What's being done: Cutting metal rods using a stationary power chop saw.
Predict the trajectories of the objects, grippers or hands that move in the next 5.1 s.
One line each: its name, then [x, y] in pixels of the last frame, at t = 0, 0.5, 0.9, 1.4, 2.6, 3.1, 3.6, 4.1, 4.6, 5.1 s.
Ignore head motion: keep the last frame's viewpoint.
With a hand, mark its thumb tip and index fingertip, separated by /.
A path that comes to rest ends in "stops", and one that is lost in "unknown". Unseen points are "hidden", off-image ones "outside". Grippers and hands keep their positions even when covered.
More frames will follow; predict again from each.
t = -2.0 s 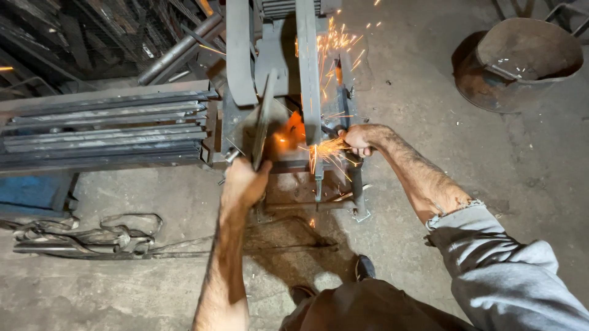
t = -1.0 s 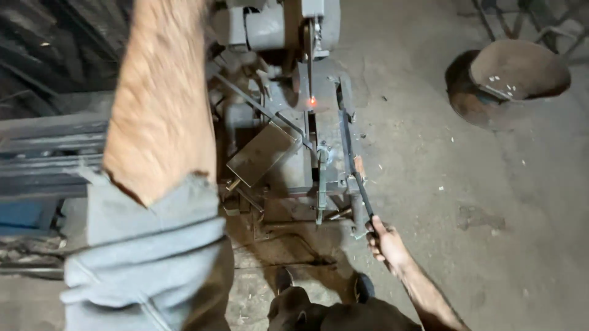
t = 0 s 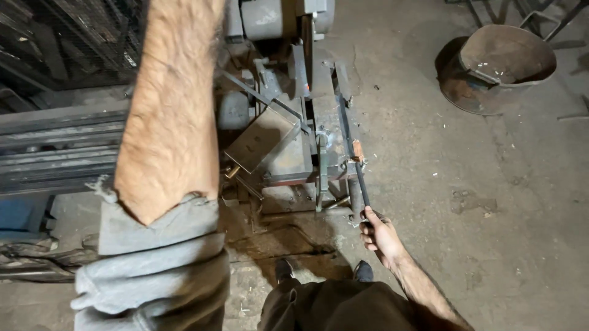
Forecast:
chop saw head with blade and handle: [278, 18] [291, 30] [279, 1] outside stops
short dark metal rod: [364, 189] [402, 215] [375, 191] [339, 147] [325, 148] stops
steel vise screw handle: [233, 173] [233, 173] [233, 173] [233, 173] [245, 178] [231, 169] [231, 174] [237, 177] [241, 177] [232, 170]
left hand: [226, 103]/[219, 99] [244, 69]/[237, 61] [247, 14]/[242, 2] [240, 227]/[229, 219] [233, 162]/[245, 173] [238, 168]/[233, 166] [216, 154]/[200, 141] [231, 165]/[219, 156] [254, 189]/[249, 185] [230, 176]/[233, 168]
right hand: [368, 208]/[363, 219] [407, 236]/[396, 243] [378, 214]/[369, 216] [341, 178]/[347, 165] [260, 192]/[274, 202] [274, 189]/[271, 187] [294, 230]/[292, 232] [264, 202]/[266, 209] [278, 209]/[278, 214] [283, 221]/[286, 226]

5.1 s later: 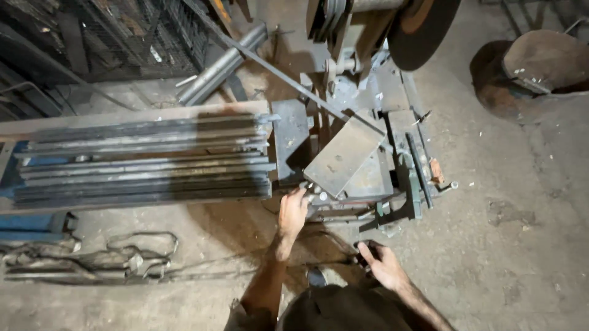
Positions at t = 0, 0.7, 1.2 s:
left hand: [305, 197]/[307, 188] [322, 203]/[317, 195] [317, 202]/[316, 188]
right hand: [361, 246]/[358, 250] [351, 242]/[351, 240] [331, 217]/[331, 207]

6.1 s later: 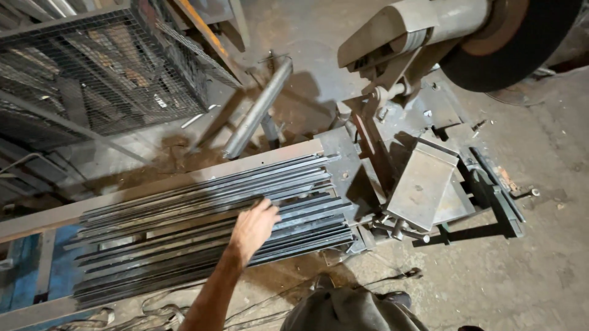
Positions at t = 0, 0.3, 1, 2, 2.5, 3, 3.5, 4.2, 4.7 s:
long thin steel bar: hidden hidden [219, 278] [220, 278] [452, 245] [366, 116] [354, 126] [356, 128] [345, 121]
left hand: [276, 217]/[275, 214] [281, 235]/[276, 226] [248, 281]/[247, 267] [252, 288]/[253, 272] [424, 248]/[425, 240] [378, 128]/[382, 120] [369, 140]/[374, 134] [396, 149]/[398, 150] [382, 143]/[383, 142]

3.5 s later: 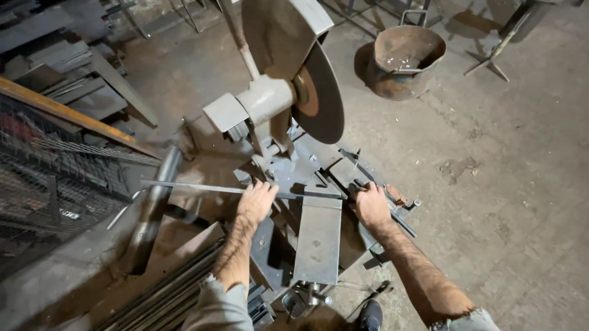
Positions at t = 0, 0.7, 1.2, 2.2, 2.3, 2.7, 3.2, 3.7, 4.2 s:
left hand: [273, 198]/[276, 190] [297, 199]/[300, 198] [286, 196]/[287, 194] [293, 198]/[293, 195] [294, 197]/[294, 195] [286, 198]/[286, 192] [289, 200]/[289, 197] stops
right hand: [350, 207]/[352, 199] [430, 288]/[433, 282] [440, 299]/[443, 293] [314, 322]/[330, 306] [304, 317]/[321, 312] [302, 302]/[303, 311] [292, 309]/[292, 309] [301, 308]/[335, 295] [301, 290]/[288, 304]

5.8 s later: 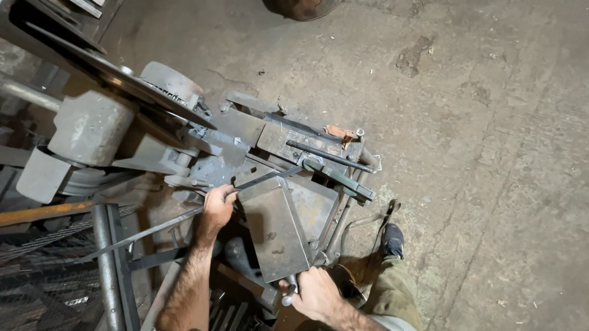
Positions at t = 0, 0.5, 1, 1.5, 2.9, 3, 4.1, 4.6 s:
steel vise screw handle: [292, 290] [297, 284] [310, 273] [298, 284] [291, 267] [296, 263] [292, 266] [283, 267]
left hand: [235, 193]/[236, 190] [231, 192]/[229, 187] [277, 232]/[276, 217] [253, 226]/[258, 210] [226, 270]/[245, 267] [234, 264]/[248, 264] [240, 259]/[264, 266] [242, 261]/[264, 262]
right hand: [284, 284]/[302, 297] [283, 284]/[290, 278] unknown

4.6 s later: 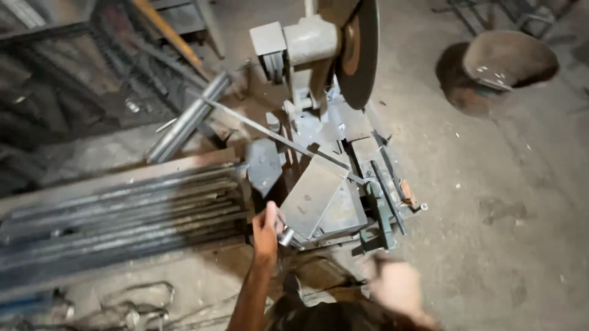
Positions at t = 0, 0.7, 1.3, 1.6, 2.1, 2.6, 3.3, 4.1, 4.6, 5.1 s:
chop saw head with blade and handle: [318, 41] [316, 48] [345, 86] [360, 121] [341, 126] [335, 124] [329, 126] stops
short dark metal rod: [388, 197] [423, 211] [442, 215] [431, 207] [405, 204] [406, 207] [404, 208] [387, 202] stops
steel vise screw handle: [286, 237] [307, 253] [307, 253] [307, 253] hidden hidden hidden hidden hidden hidden
left hand: [270, 205]/[280, 221] outside [347, 83]/[361, 114] [411, 263]/[403, 269] [408, 253]/[398, 217] [399, 246]/[354, 225] [384, 253]/[343, 232] [395, 247]/[355, 242] [398, 246]/[352, 234] [395, 246]/[347, 236]
right hand: [359, 262]/[373, 261] [448, 234]/[438, 243] [466, 237]/[450, 243] [454, 227]/[440, 231] [434, 220]/[420, 223] [431, 223]/[418, 223] [428, 223]/[415, 221] [404, 215]/[392, 202] stops

